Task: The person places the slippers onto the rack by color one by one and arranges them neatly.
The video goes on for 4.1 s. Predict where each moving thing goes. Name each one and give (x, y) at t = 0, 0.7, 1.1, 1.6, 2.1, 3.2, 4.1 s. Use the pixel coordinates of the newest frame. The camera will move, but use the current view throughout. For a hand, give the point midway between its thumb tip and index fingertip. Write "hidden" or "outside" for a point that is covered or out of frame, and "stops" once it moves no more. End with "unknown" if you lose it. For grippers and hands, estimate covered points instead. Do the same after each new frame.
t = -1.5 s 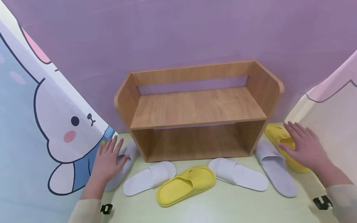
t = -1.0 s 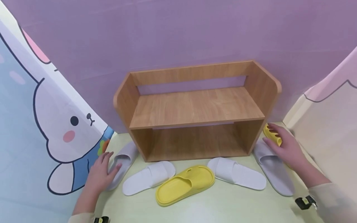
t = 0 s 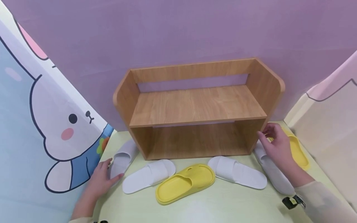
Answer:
light gray ribbed slipper: (122, 162) (123, 161) (122, 159) (114, 153) (109, 149) (93, 131) (96, 117)
left hand: (116, 166) (116, 170) (114, 168) (106, 163) (99, 161) (89, 148) (90, 136)

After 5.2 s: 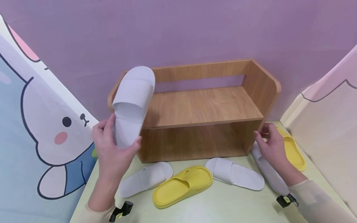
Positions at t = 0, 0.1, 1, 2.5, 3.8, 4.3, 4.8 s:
light gray ribbed slipper: (133, 108) (136, 107) (140, 109) (143, 113) stops
left hand: (125, 126) (129, 125) (136, 122) (140, 122) (142, 120) (140, 116) (109, 128)

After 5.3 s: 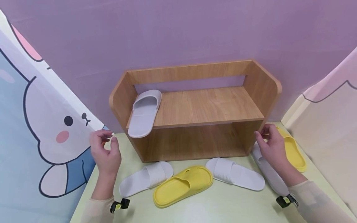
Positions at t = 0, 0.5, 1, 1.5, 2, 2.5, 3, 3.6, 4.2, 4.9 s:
left hand: (110, 135) (122, 137) (129, 143) stops
right hand: (258, 131) (257, 131) (258, 131) (257, 131) (258, 138) (265, 149) (269, 157) (269, 162) stops

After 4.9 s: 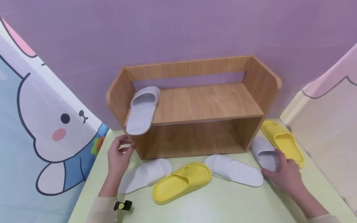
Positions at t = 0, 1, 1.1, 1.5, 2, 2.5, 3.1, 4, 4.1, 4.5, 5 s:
light gray ribbed slipper: (269, 162) (283, 132) (286, 129) (292, 119) (302, 106) (304, 97) (284, 95) (232, 101) (225, 104) (204, 108) (188, 107)
right hand: (270, 160) (287, 138) (289, 135) (293, 125) (302, 112) (306, 107) (287, 108) (239, 110) (232, 109) (209, 109) (192, 106)

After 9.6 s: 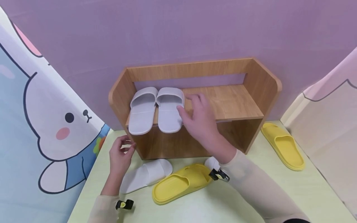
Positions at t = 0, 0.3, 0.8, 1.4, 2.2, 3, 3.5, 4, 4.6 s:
white slipper: (213, 164) (213, 164) (213, 164) (213, 164) (213, 164) (213, 164) (233, 171) (235, 170) (237, 154)
right hand: (181, 102) (194, 115) (211, 138) (227, 153) (232, 167) (232, 172) (232, 173) (236, 172) (243, 157)

